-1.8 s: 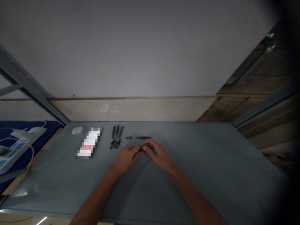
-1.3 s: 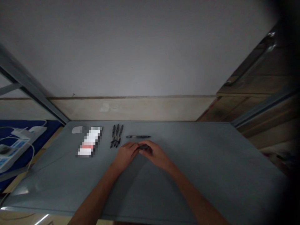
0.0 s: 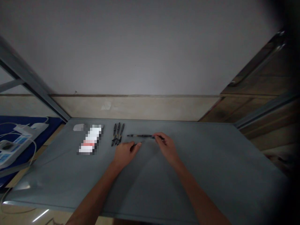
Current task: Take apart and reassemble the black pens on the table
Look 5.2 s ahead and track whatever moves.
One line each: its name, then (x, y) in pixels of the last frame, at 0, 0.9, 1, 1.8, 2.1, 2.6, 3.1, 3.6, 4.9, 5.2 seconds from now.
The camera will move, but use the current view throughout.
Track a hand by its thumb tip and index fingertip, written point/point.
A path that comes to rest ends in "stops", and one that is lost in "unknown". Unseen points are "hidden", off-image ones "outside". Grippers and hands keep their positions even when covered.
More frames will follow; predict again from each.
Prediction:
black click pen (barrel): (134, 147) (138, 148) (138, 149) (134, 147) (136, 149) (128, 143) (126, 143) (127, 144) hidden hidden
left hand: (140, 144)/(134, 151) (142, 148)/(143, 145) (142, 149)/(144, 146) (140, 145)/(138, 147) (141, 147)/(139, 149) (134, 139)/(133, 144) (132, 137)/(130, 146) (132, 137)/(131, 148) unknown
right hand: (156, 136)/(153, 135) (150, 139)/(149, 149) (147, 141)/(150, 152) (152, 137)/(152, 149) (146, 142)/(148, 152) (151, 138)/(152, 150) (149, 139)/(147, 149) (150, 139)/(149, 149) (149, 140)/(148, 148) (148, 142)/(146, 144)

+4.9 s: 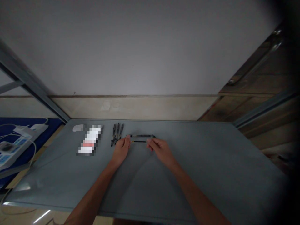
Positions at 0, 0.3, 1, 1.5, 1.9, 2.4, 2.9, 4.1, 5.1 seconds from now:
black click pen (barrel): hidden hidden (130, 144) (130, 141) (130, 142) (131, 145) (129, 146) (128, 144) (137, 153)
right hand: (148, 139)/(148, 147) (147, 141)/(146, 144) (147, 139)/(149, 147) (146, 141)/(146, 143) (146, 140)/(147, 143) (147, 138)/(151, 149) (148, 139)/(151, 151) (147, 140)/(147, 144) (149, 141)/(145, 154)

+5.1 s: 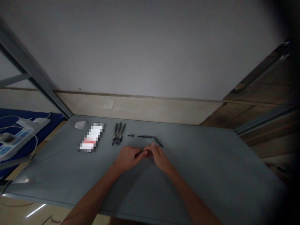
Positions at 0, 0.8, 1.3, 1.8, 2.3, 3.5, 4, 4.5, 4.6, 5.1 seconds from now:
black pen grip section: (158, 142) (150, 142) (151, 142) (151, 142) (150, 142) (150, 143) stops
left hand: (146, 152)/(139, 158) (143, 147)/(136, 153) stops
right hand: (151, 142)/(146, 155) (150, 142)/(148, 140) stops

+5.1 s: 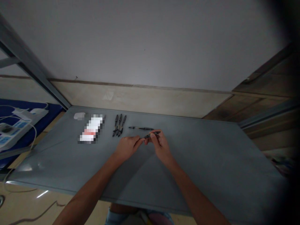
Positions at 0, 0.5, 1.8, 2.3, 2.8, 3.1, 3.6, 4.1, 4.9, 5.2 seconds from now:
black click pen (barrel): (137, 142) (137, 141) (137, 142) (137, 142) (137, 143) (138, 143) (139, 144) (138, 144) (143, 143) (143, 142)
black pen grip section: (150, 136) (151, 135) (151, 135) (151, 136) (151, 136) (151, 136) (149, 137) (150, 136) (150, 142) (152, 142)
left hand: (143, 140)/(139, 144) (143, 140)/(138, 143) (143, 140)/(137, 144) (143, 141)/(137, 145) (143, 141)/(137, 145) (143, 142)/(138, 145) (144, 142)/(139, 146) (143, 141)/(140, 145) (146, 147)/(144, 140) (145, 144)/(143, 141)
right hand: (152, 134)/(151, 133) (154, 132)/(153, 132) (155, 132)/(154, 132) (154, 133)/(153, 133) (154, 134)/(153, 134) (154, 134)/(153, 134) (152, 135)/(151, 135) (153, 133)/(153, 133) (143, 141)/(145, 144) (145, 139)/(147, 145)

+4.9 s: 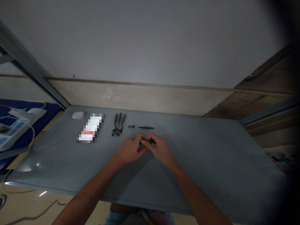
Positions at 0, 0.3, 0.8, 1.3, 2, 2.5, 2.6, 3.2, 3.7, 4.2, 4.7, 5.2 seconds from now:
black click pen (barrel): (142, 142) (143, 142) (145, 142) (143, 140) (143, 141) (136, 135) (133, 133) (125, 135) (131, 137) (141, 129) (152, 134) (160, 137)
left hand: (146, 146)/(144, 139) (145, 143)/(143, 140) (147, 144)/(146, 142) (145, 141)/(142, 143) (147, 142)/(148, 142) (136, 128)/(138, 138) (133, 126)/(136, 135) (123, 122)/(126, 127) (126, 123)/(130, 125) (135, 127)/(138, 129) (148, 143)/(147, 138) (143, 137)/(144, 131)
right hand: (142, 140)/(145, 144) (145, 138)/(147, 144) (148, 136)/(148, 145) (147, 137)/(147, 144) (147, 136)/(148, 145) (144, 139)/(145, 147) (143, 140)/(144, 148) (141, 142)/(142, 150) (137, 147)/(139, 151) (151, 132)/(151, 136) (161, 127)/(155, 128) (166, 124)/(159, 128)

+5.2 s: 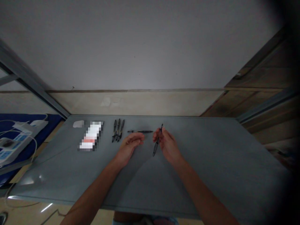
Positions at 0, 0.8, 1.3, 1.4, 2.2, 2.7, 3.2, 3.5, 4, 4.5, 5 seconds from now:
black click pen (barrel): (158, 140) (163, 142) (160, 140) (161, 141) (163, 145) (165, 144) (164, 144) (163, 146) stops
left hand: (141, 141)/(142, 135) (137, 139)/(135, 128) (137, 138)/(136, 132) (140, 141)/(138, 134) (142, 148)/(145, 146) (141, 149)/(146, 148) (145, 145)/(146, 146) (144, 141)/(150, 147) (142, 139)/(156, 154) (142, 139)/(156, 153) (140, 137)/(154, 151)
right hand: (163, 127)/(157, 131) (168, 125)/(166, 137) (166, 126)/(163, 135) (167, 126)/(165, 136) (170, 129)/(171, 140) (173, 128)/(173, 140) (171, 129)/(172, 140) (170, 129)/(172, 141) (170, 129)/(171, 139) stops

